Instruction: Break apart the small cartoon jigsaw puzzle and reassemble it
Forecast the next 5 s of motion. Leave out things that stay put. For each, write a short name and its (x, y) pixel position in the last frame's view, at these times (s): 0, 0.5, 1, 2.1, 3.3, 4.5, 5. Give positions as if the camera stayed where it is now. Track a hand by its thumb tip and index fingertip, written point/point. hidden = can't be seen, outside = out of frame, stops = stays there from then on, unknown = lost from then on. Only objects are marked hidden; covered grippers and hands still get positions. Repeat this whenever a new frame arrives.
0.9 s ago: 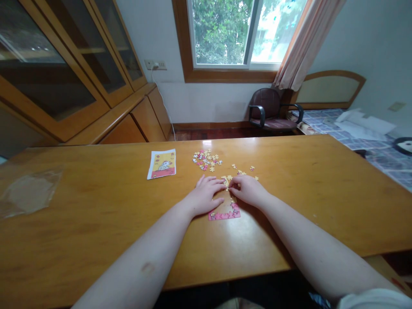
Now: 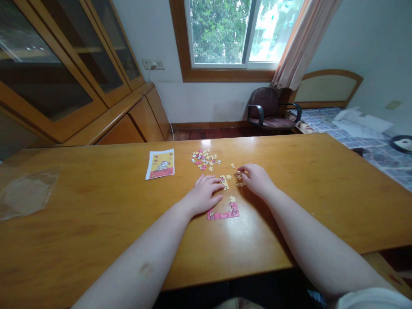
yellow puzzle piece: hidden hidden hidden hidden hidden (242, 175) (235, 187)
right hand: (242, 173)/(238, 172) (233, 179)/(229, 179) (235, 176)/(231, 176) (239, 181)/(237, 181) (257, 170)/(253, 170) (244, 173)/(239, 172) (238, 186)/(236, 187)

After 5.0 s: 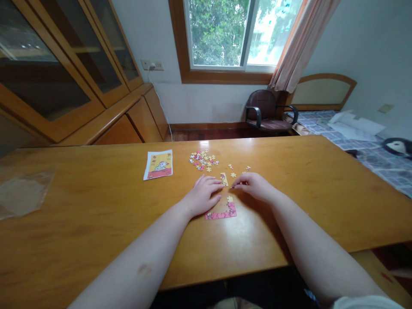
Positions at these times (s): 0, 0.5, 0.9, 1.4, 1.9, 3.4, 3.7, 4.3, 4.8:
yellow puzzle piece: (232, 187) (227, 193) (228, 194) stops
left hand: (221, 196)/(226, 189) (225, 210)/(232, 204) (224, 210)/(232, 205) (222, 202)/(227, 187) (222, 205)/(228, 190) (222, 206)/(227, 187) unknown
right hand: (236, 186)/(233, 188) (230, 194)/(226, 196) (231, 192)/(229, 194) (249, 172)/(247, 173) (249, 172)/(247, 172) (229, 188)/(228, 190) (230, 187)/(229, 188) (230, 191)/(229, 191) (230, 192)/(228, 192)

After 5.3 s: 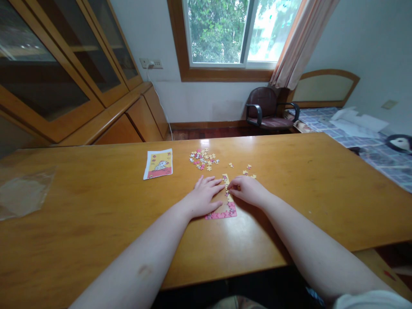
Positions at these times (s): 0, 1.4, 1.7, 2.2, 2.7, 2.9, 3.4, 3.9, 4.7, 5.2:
left hand: (222, 203)/(226, 186) (222, 204)/(226, 187) (222, 203)/(226, 188) (222, 204)/(227, 188) (212, 187)/(216, 181) (209, 185)/(212, 184) stops
right hand: (231, 190)/(229, 190) (233, 190)/(229, 191) (233, 190)/(229, 191) (231, 194)/(228, 187) (231, 205)/(228, 181) (233, 208)/(229, 183) (232, 209)/(228, 184) (263, 170)/(259, 169) (254, 179)/(250, 178) (247, 180)/(245, 181)

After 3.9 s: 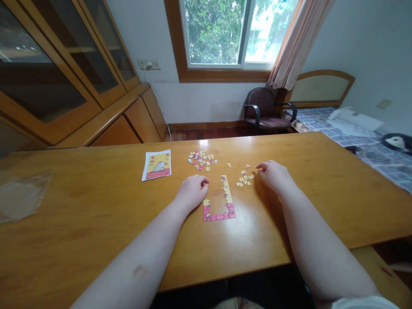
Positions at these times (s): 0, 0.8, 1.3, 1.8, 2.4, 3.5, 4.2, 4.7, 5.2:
yellow puzzle piece: (251, 176) (250, 176) (244, 177) (237, 181) (222, 186) (217, 176) stops
right hand: (261, 170)/(257, 169) (253, 179)/(249, 177) (245, 180)/(243, 181) (240, 186)/(239, 187) (223, 188)/(226, 183) (228, 180)/(227, 175) (228, 181)/(228, 175) (229, 186)/(228, 181) (228, 187)/(226, 180)

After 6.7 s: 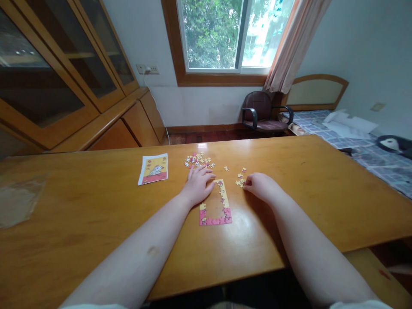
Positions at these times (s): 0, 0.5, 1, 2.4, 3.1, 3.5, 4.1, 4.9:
yellow puzzle piece: (245, 184) (238, 181) (237, 182) (221, 182) (212, 181) stops
left hand: (214, 183)/(216, 179) (214, 183)/(217, 179) (214, 182)/(217, 179) (221, 190)/(223, 187) (211, 183)/(210, 182) stops
right hand: (245, 187)/(247, 188) (238, 184)/(238, 185) (239, 185)/(237, 185) (224, 190)/(224, 181) (227, 183)/(226, 181) (226, 184)/(225, 183) (223, 190)/(223, 181) (222, 196)/(221, 182)

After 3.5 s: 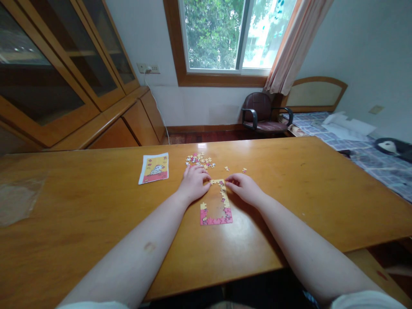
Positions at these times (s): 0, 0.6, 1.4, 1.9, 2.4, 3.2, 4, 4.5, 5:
yellow puzzle piece: hidden hidden hidden hidden hidden (194, 192) (197, 182) stops
left hand: (210, 183)/(211, 182) (210, 182)/(212, 183) (209, 181)/(213, 183) (210, 181)/(213, 182) (208, 181)/(212, 180) (200, 214)/(206, 209) (198, 182)/(195, 184) stops
right hand: (226, 184)/(225, 183) (223, 190)/(222, 182) (222, 196)/(221, 182) (225, 207)/(221, 181) (226, 199)/(228, 192) (242, 177)/(244, 180) (243, 176)/(244, 178) (258, 176)/(256, 174) (252, 184)/(247, 183)

